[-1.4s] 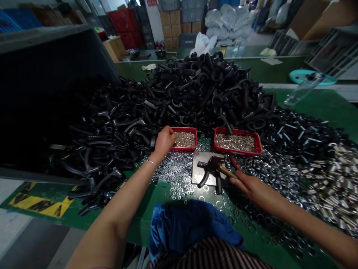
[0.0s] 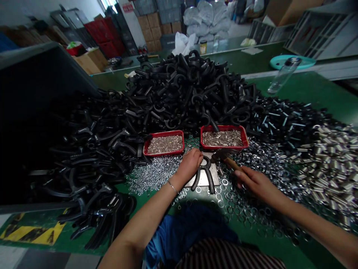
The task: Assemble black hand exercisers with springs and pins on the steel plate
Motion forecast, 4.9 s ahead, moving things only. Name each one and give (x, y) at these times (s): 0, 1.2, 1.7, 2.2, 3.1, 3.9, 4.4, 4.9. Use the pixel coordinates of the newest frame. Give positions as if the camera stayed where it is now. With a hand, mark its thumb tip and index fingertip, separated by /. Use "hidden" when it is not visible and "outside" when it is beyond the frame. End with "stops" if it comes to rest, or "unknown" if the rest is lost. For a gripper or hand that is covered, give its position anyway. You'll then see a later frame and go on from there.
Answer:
wooden-handled hammer: (233, 165) (202, 177) hidden hidden (292, 182) stops
black hand exerciser: (204, 171) (201, 174) (132, 199) hidden hidden hidden hidden hidden
left hand: (203, 158)/(202, 156) (203, 182)/(196, 176) (125, 213)/(123, 208) (161, 208)/(162, 203) (172, 197)/(173, 195) (174, 198)/(176, 199) (205, 166)/(205, 165) (212, 166)/(211, 165)
right hand: (236, 172)/(238, 181) (223, 171)/(225, 169) unknown

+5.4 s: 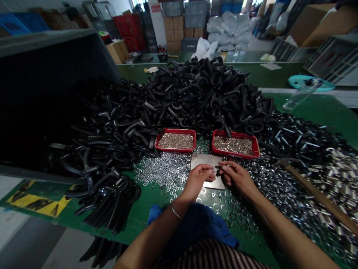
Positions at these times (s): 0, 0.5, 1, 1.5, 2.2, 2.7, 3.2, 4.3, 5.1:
black exerciser handle: hidden hidden hidden (155, 136) (158, 130) (205, 171) (214, 178) (206, 172) (212, 185)
small metal spring: (219, 170) (216, 174) (221, 181) (216, 169) (233, 171) (225, 170) (218, 170) (200, 162) (205, 162)
left hand: (215, 170)/(213, 169) (216, 173)/(214, 172) (218, 183)/(219, 180) (156, 141)/(156, 129) (165, 135)/(160, 122) (205, 176)/(209, 162) (216, 183)/(215, 172) (207, 163)/(208, 165) (213, 163)/(214, 168)
right hand: (223, 167)/(219, 165) (221, 175)/(219, 173) (222, 181)/(218, 180) (217, 170)/(214, 166) (238, 173)/(233, 168) (227, 171)/(225, 166) (219, 172)/(217, 169) (213, 171)/(208, 173) (256, 172)/(250, 165)

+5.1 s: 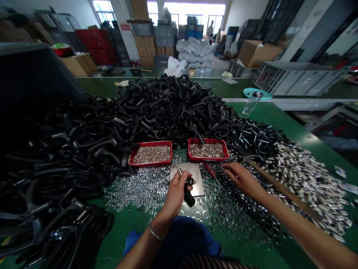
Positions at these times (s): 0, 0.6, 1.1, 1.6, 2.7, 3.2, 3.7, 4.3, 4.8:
black exerciser handle: (189, 194) (192, 186) (189, 175) (194, 173) (193, 178) (194, 180) (196, 176) (193, 180) (195, 182)
small metal spring: (180, 172) (179, 167) (178, 160) (183, 162) (187, 161) (186, 161) (190, 163) (186, 161) (190, 163)
black-knobbed adjusting screw: hidden hidden (219, 157) (198, 170) (196, 171) (195, 173) (198, 173) (194, 172) (197, 177)
left hand: (187, 172)/(190, 176) (188, 163)/(190, 167) (183, 158)/(188, 161) (187, 160)/(191, 165) (192, 162)/(193, 165) (191, 162)/(192, 165) (194, 164)/(195, 168) (189, 163)/(189, 166) (193, 165)/(193, 167)
right hand: (226, 172)/(221, 167) (239, 136)/(244, 134) (223, 150)/(220, 146) (201, 173)/(198, 167) (197, 172)/(198, 175) (196, 174)/(198, 181) (197, 174)/(196, 186) (196, 173)/(197, 177) (196, 181)/(199, 179)

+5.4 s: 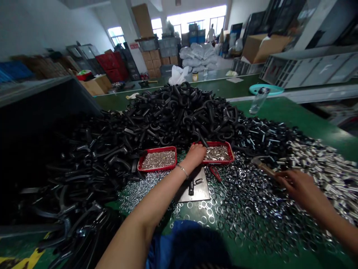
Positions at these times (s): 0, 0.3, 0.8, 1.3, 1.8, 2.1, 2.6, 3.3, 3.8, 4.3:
wooden-handled hammer: (277, 178) (275, 178) (280, 200) (218, 186) (211, 183) (215, 177) (217, 178) (214, 173) (220, 180) (238, 200)
black exerciser handle: (191, 184) (191, 184) (190, 185) (191, 187) (191, 186) (192, 190) (221, 195) (217, 197) (219, 205) (205, 205)
black hooked exerciser handle: hidden hidden hidden hidden hidden hidden hidden (148, 117) (196, 220) (187, 188)
small metal spring: (199, 182) (199, 182) (199, 182) (199, 180) (199, 179) (199, 178) (227, 180) (209, 177) (210, 186) hidden
left hand: (202, 153)/(203, 154) (203, 152)/(203, 153) (189, 169)/(190, 169) (193, 179)/(192, 180) (192, 196)/(188, 171) (196, 196)/(184, 175) (169, 146)/(172, 140) (151, 122)/(151, 115) (198, 217)/(201, 222) (191, 179)/(193, 183)
right hand: (277, 178)/(276, 177) (272, 180)/(273, 179) (262, 182)/(263, 182) (218, 192)/(216, 191) (212, 189)/(209, 187) (207, 181)/(203, 180) (224, 184)/(222, 178) (210, 177)/(203, 183) (210, 183)/(207, 189) (198, 181)/(201, 184)

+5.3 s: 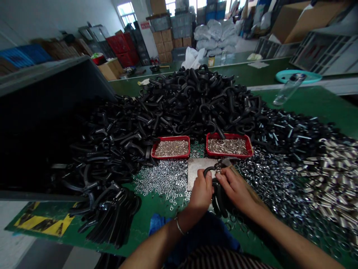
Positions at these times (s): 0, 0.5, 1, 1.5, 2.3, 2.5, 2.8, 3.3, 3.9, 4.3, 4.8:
wooden-handled hammer: (246, 186) (246, 186) (246, 186) (246, 186) (246, 186) (246, 186) (243, 183) (239, 178) (235, 173) (238, 173) (235, 171)
black exerciser handle: (220, 197) (219, 199) (203, 188) (203, 186) (203, 186) (203, 186) (203, 186) (203, 186) (203, 186) (202, 186) (210, 183)
black hooked exerciser handle: (209, 173) (214, 188) (207, 172) (202, 173) (202, 173) (202, 173) (202, 173) (202, 173) (202, 173) (204, 170) (211, 171)
left hand: (211, 171)/(210, 174) (230, 205)/(212, 185) (214, 174)/(207, 165) (216, 143)/(216, 145) (215, 143)/(215, 147) (216, 143)/(217, 144) (216, 142)/(217, 144) (217, 141)/(218, 141) (192, 166)/(194, 161) (204, 174)/(203, 176) (210, 185)/(208, 172)
right hand: (218, 174)/(219, 178) (215, 188)/(215, 190) (226, 149)/(225, 150) (222, 145)/(223, 145) (237, 139)/(236, 139) (233, 161)/(231, 159) (217, 168)/(217, 171) (214, 166)/(213, 169) (233, 175)/(237, 173) (238, 178)/(240, 176) (238, 177)/(239, 175)

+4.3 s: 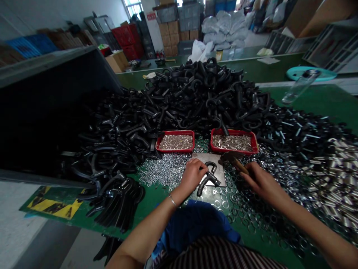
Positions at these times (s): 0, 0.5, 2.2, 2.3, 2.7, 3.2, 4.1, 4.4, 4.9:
wooden-handled hammer: (242, 168) (240, 165) (268, 173) (284, 187) (273, 183) stops
black exerciser handle: (205, 181) (213, 178) (207, 178) (206, 179) (205, 172) (201, 176) stops
black hooked exerciser handle: (207, 165) (214, 166) (215, 175) (217, 179) (214, 176) (212, 177) stops
small metal spring: (213, 169) hidden hidden (207, 165) (206, 162) (205, 162) stops
red-handled pick tool: hidden hidden (233, 163) (233, 163) (230, 160) (221, 150) (217, 153) (215, 154) (213, 155)
left hand: (207, 169)/(206, 171) (213, 179)/(211, 167) (208, 171)/(205, 159) (203, 172)/(202, 162) (205, 174)/(202, 165) (193, 170)/(193, 166) (204, 176)/(200, 167) stops
right hand: (241, 174)/(243, 172) (242, 172)/(243, 170) (269, 173)/(268, 173) (271, 169)/(269, 165) (231, 162)/(238, 163) (218, 152)/(218, 154) (214, 155)/(215, 156) (211, 156)/(214, 157) (209, 158)/(212, 159)

